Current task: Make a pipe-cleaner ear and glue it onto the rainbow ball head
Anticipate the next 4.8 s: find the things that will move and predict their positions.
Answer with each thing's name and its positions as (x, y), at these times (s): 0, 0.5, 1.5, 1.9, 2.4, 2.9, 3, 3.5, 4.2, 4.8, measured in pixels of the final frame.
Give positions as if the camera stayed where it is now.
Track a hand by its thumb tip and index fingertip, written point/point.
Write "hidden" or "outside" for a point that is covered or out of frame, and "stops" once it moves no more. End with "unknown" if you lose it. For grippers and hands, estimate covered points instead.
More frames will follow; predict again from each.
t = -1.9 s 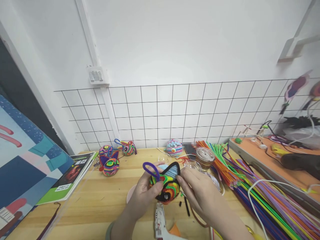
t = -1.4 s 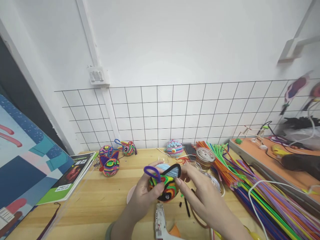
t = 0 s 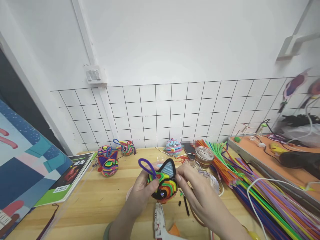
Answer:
left hand: (156, 179)/(158, 170) (157, 179)/(158, 170) (157, 180)/(159, 169) (157, 179)/(159, 169) (157, 179)/(160, 168) (157, 174)/(159, 162) (156, 173)/(158, 160) (158, 178)/(161, 165) stops
right hand: (179, 177)/(179, 185) (177, 177)/(177, 184) (179, 176)/(176, 182) (178, 176)/(175, 181) (178, 176)/(174, 180) (178, 175)/(172, 172) (177, 174)/(172, 170) (178, 173)/(174, 176) (178, 175)/(174, 180) (177, 175)/(173, 179)

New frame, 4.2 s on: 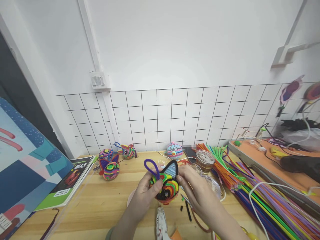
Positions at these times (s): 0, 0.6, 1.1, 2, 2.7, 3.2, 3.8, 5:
rainbow pipe-cleaner ball head with purple loop and blue ear: (165, 187) (165, 187) (164, 184) (161, 181) (131, 205) (122, 215) (135, 229) (141, 224)
left hand: (160, 180)/(162, 169) (161, 180)/(162, 168) (159, 177)/(161, 166) (148, 173)/(149, 160) (125, 202)/(118, 184) (112, 214)/(110, 196) (129, 225)/(124, 198) outside/(128, 198)
right hand: (180, 177)/(176, 182) (179, 178)/(175, 182) (179, 176)/(174, 177) (190, 186)/(185, 171) (171, 195)/(165, 173) (156, 223)/(151, 195) outside/(141, 197) outside/(139, 209)

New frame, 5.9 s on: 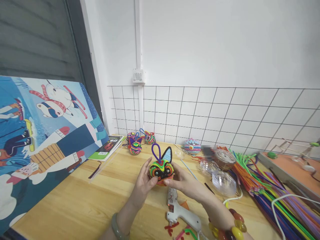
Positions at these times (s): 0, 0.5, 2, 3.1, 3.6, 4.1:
rainbow pipe-cleaner ball head with purple loop and blue ear: (162, 171) (162, 172) (147, 168) (154, 176) (143, 165) (153, 171)
left hand: (156, 176)/(152, 157) (158, 178)/(153, 158) (138, 164)/(150, 162) (144, 168)/(153, 167) (135, 162)/(144, 160) (144, 165)/(153, 164)
right hand: (164, 181)/(160, 166) (164, 176)/(160, 164) (163, 181)/(163, 160) (164, 175)/(164, 180) (168, 213)/(173, 218) (158, 186)/(151, 184)

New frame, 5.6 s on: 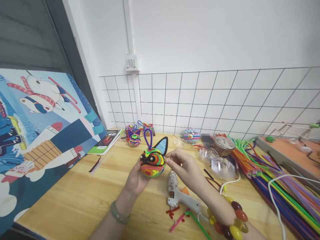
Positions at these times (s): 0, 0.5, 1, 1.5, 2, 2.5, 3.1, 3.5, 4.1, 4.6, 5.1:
rainbow pipe-cleaner ball head with purple loop and blue ear: (153, 163) (155, 159) (160, 160) (152, 156) (156, 156) (168, 158) (164, 154) (146, 145) (134, 149) (135, 150) (141, 146)
left hand: (142, 158)/(148, 152) (143, 161)/(147, 150) (148, 165)/(149, 150) (142, 158)/(144, 148) (143, 158)/(143, 147) (150, 166)/(148, 149) (144, 161)/(144, 147) (128, 150)/(129, 142) (130, 150)/(122, 145) (132, 152)/(120, 145) (126, 150)/(128, 143)
right hand: (166, 159)/(165, 162) (174, 152)/(178, 160) (167, 156)/(171, 165) (204, 135)/(207, 141) (233, 127)/(235, 138) (192, 151)/(189, 151) (194, 149)/(195, 148) (185, 147)/(186, 141) (187, 146)/(185, 142) (183, 149)/(181, 146) (186, 150)/(183, 143)

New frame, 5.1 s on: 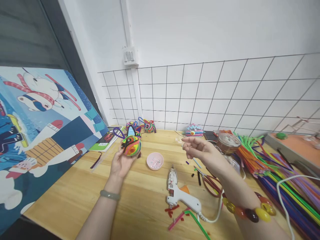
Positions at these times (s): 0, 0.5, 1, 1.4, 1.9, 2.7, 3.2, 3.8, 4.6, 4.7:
rainbow pipe-cleaner ball head with purple loop and blue ear: (131, 146) (143, 134) (160, 136) (160, 135) (161, 139) stops
light blue pipe cleaner: (196, 161) (196, 161) (196, 161) (196, 161) (196, 161) (196, 161) (189, 152) (186, 150) (189, 156) (189, 155)
left hand: (124, 148)/(126, 141) (137, 138)/(136, 131) (160, 143)/(157, 129) (158, 145)/(160, 130) (151, 144)/(152, 129) (155, 142)/(156, 143) (169, 136)/(163, 137) (172, 141)/(175, 140) (180, 154)/(180, 162) (180, 155)/(178, 164)
right hand: (186, 148)/(183, 141) (203, 147)/(200, 136) (204, 146)/(199, 135) (204, 143)/(201, 134) (217, 141)/(219, 133) (221, 179)/(217, 184) (191, 161)/(191, 156) (202, 163)/(195, 162) (210, 160)/(200, 160) (210, 159)/(199, 158)

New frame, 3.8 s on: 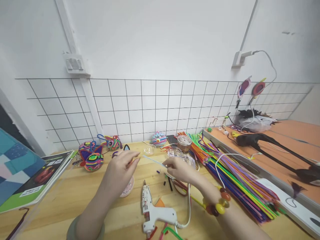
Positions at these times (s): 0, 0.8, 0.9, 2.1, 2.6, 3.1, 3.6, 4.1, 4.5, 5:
light blue pipe cleaner: (155, 161) (158, 166) (158, 166) (144, 174) (159, 155) (154, 161) (159, 163) (158, 165) stops
left hand: (138, 158)/(141, 155) (149, 168)/(150, 177) (149, 170)/(149, 181) (149, 168)/(149, 163) (157, 155)/(157, 156) (162, 164)/(158, 160) (156, 165)/(160, 164) (158, 168)/(160, 166) (162, 173)/(162, 177) (163, 175)/(162, 179)
right hand: (170, 169)/(164, 170) (175, 164)/(168, 168) (175, 164)/(167, 166) (169, 159)/(174, 165) (172, 154)/(167, 149) (165, 163)/(160, 165) (164, 162)/(162, 165) stops

